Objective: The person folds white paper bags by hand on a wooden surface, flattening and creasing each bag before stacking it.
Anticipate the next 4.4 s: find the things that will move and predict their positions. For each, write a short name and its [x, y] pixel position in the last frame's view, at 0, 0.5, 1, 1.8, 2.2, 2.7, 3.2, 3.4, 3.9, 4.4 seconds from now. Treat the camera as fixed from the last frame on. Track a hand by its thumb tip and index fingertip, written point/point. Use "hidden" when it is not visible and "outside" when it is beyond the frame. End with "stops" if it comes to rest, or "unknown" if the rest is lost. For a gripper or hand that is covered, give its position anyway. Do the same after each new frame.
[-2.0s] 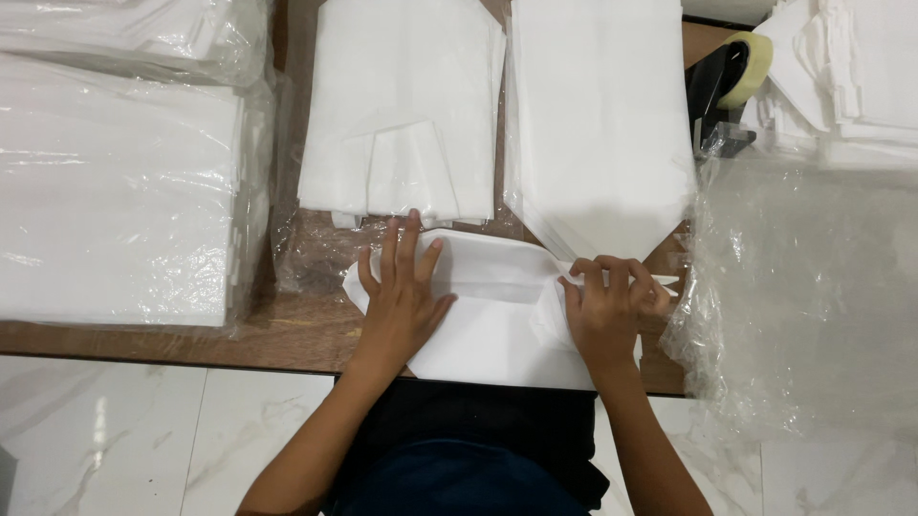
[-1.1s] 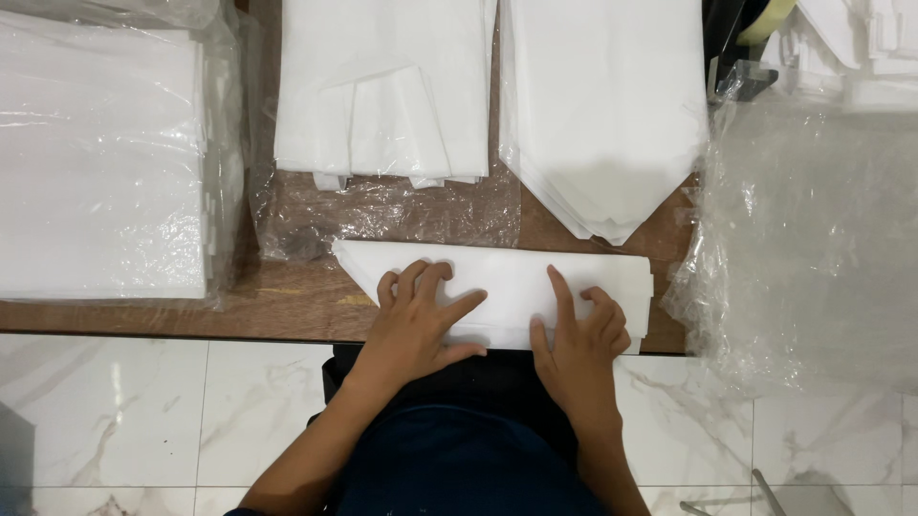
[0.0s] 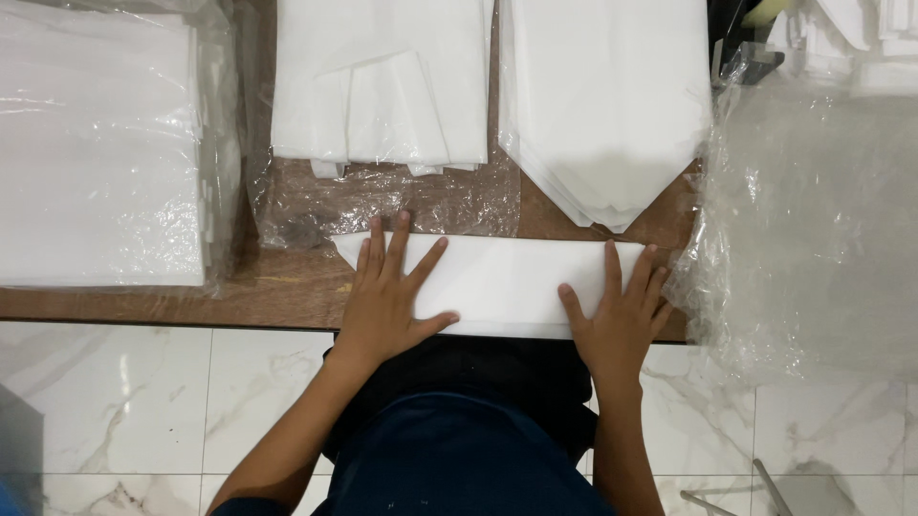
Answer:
white tote bag: [502, 287] [499, 292] [500, 295] [512, 256] [502, 254] [587, 179] [499, 306] [469, 323] [416, 125] [398, 139]
clear plastic sleeve: [383, 112] [383, 112] [383, 112] [383, 112] [383, 112] [383, 112] [366, 95] [373, 91] [391, 63] [393, 86]
left hand: [461, 319]/[446, 240] [441, 343]/[461, 304] [430, 302]/[448, 305] [397, 237]/[399, 196] [414, 260]/[428, 256] [390, 211]/[359, 167] [339, 153]/[333, 154] [314, 107]/[313, 122] [422, 200]/[416, 197] [467, 330]/[455, 264]
right hand: [561, 285]/[612, 244] [522, 349]/[555, 278] [536, 347]/[558, 290] [600, 296]/[559, 264] [542, 310]/[534, 264] [619, 276]/[650, 253] [587, 419]/[575, 368] [545, 421]/[515, 358] [432, 252]/[445, 221] [491, 205]/[487, 151]

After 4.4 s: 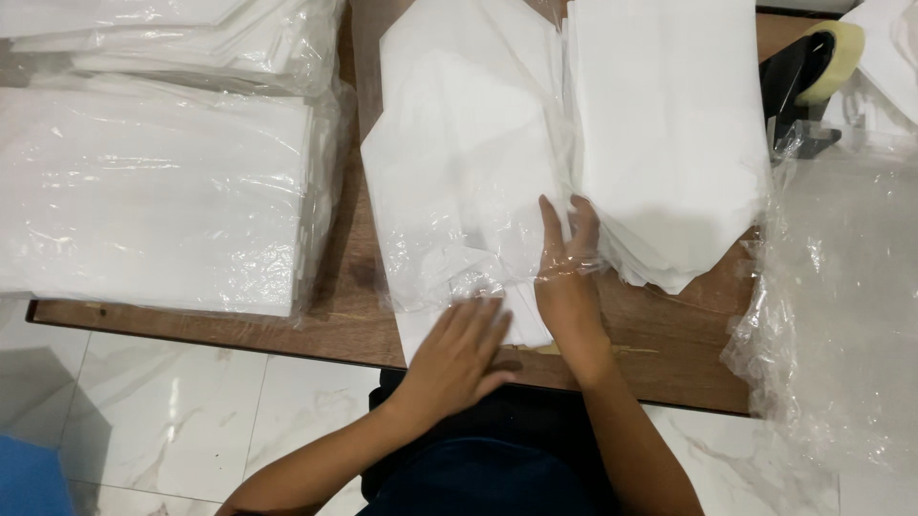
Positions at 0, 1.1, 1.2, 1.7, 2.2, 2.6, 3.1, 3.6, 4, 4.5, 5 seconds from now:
white tote bag: [466, 201] [471, 90] [469, 81] [467, 88] stops
clear plastic sleeve: [466, 158] [470, 132] [469, 126] [468, 133] stops
left hand: [519, 379]/[509, 315] [498, 214]/[494, 160] [480, 207]/[489, 185] [472, 202]/[486, 175] [477, 209]/[489, 177] [476, 199]/[486, 201] [484, 199]/[492, 180] [484, 200]/[486, 191] [488, 218]/[492, 190] [476, 187]/[487, 187] [485, 209]/[490, 192]
right hand: [546, 262]/[545, 214] [505, 196]/[522, 164] [516, 187]/[527, 160] [537, 201]/[530, 190] [543, 199]/[539, 207] [534, 188]/[530, 202] [537, 208]/[527, 190] [532, 215]/[516, 190] [532, 205]/[518, 193] [522, 228]/[508, 193] [521, 221]/[508, 193]

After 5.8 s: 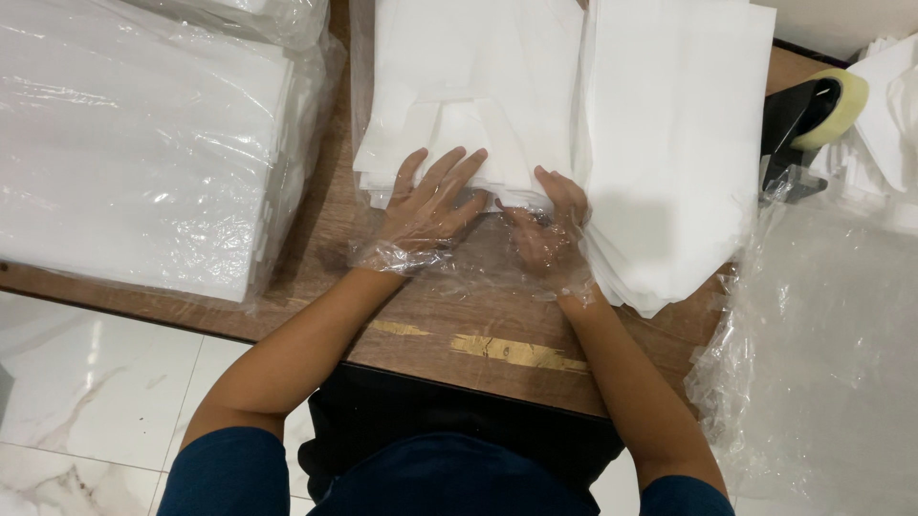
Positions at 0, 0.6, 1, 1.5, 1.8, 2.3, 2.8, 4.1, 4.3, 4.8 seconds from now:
left hand: [473, 202]/[477, 198] [477, 201]/[498, 193] [475, 201]/[487, 193] [469, 192]/[476, 196] [485, 202]/[471, 190] [477, 194]/[472, 187] [479, 193]/[475, 185] [482, 207]/[479, 180] [481, 208]/[478, 178] [483, 210]/[482, 155]
right hand: [518, 215]/[505, 203] [527, 198]/[518, 197] [530, 209]/[526, 215] [528, 211]/[524, 210] [529, 212]/[519, 203] [538, 204]/[522, 199] [534, 203]/[521, 196] [530, 209]/[527, 187] [528, 210]/[528, 189] [514, 220]/[521, 200]

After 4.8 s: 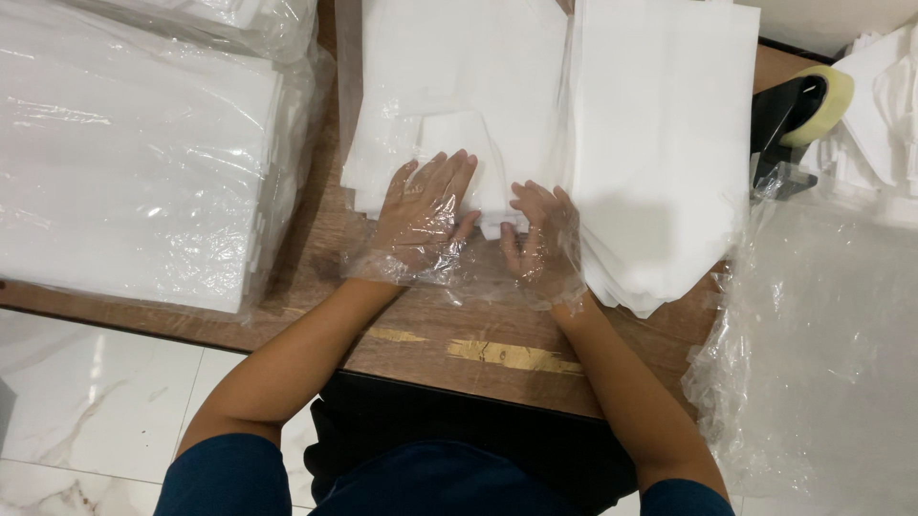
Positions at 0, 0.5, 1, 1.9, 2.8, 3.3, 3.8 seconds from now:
white tote bag: [458, 95] [456, 101] [534, 129] stops
white tote bag: [663, 146] [663, 146] [663, 146] [659, 279] [486, 264] [536, 306] [529, 315]
left hand: [475, 215]/[472, 160] [472, 229]/[472, 168] [467, 220]/[460, 166] [572, 384]/[611, 379] [300, 278]/[303, 232] [406, 309]/[325, 262] [508, 376]/[520, 326]
right hand: [507, 224]/[513, 203] [494, 238]/[496, 203] [642, 297]/[663, 265] [590, 432]/[582, 434] [687, 410]/[700, 358] [601, 418]/[606, 366] [602, 377]/[607, 347]

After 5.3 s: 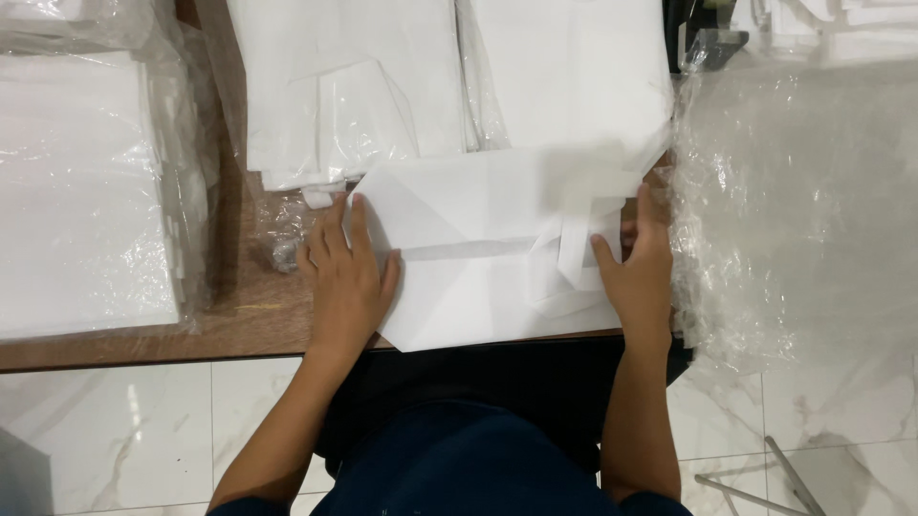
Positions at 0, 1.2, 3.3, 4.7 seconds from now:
white tote bag: [488, 249] [481, 253] [449, 286] [445, 233]
left hand: [390, 257]/[357, 198] [427, 291]/[452, 266] [315, 279]/[395, 258] [378, 213]/[356, 176]
right hand: [595, 242]/[646, 186] [577, 266]/[554, 244] [665, 204]/[636, 173] [512, 229]/[539, 182]

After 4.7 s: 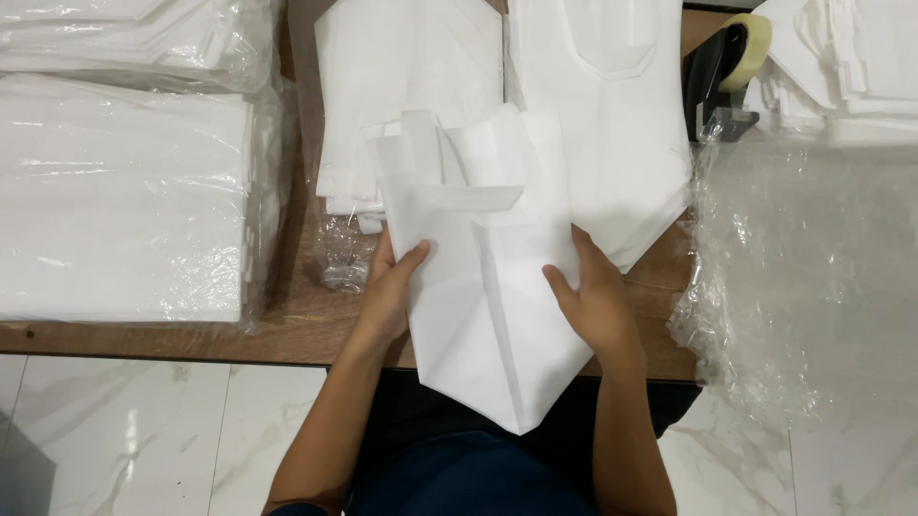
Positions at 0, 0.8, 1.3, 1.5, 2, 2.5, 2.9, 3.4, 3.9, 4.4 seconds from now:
white tote bag: [485, 265] [472, 285] [480, 296] [484, 299] [484, 298] [497, 292] [484, 278] [386, 207] [368, 210] [325, 234]
left hand: [428, 243]/[410, 211] [449, 254]/[448, 184] [473, 263]/[480, 226] [474, 267]/[485, 232] [429, 269]/[384, 249] [466, 268]/[493, 239] [461, 232]/[442, 201] [299, 153]/[302, 153] [232, 175]/[254, 168] [197, 203]/[220, 188]
right hand: [546, 264]/[570, 226] [542, 281]/[553, 235] [526, 275]/[544, 238] [509, 231]/[557, 210] [512, 236]/[565, 212] [520, 220]/[530, 207] [518, 245]/[520, 207] [523, 285]/[524, 263] [545, 304]/[547, 274] [531, 371]/[532, 294]

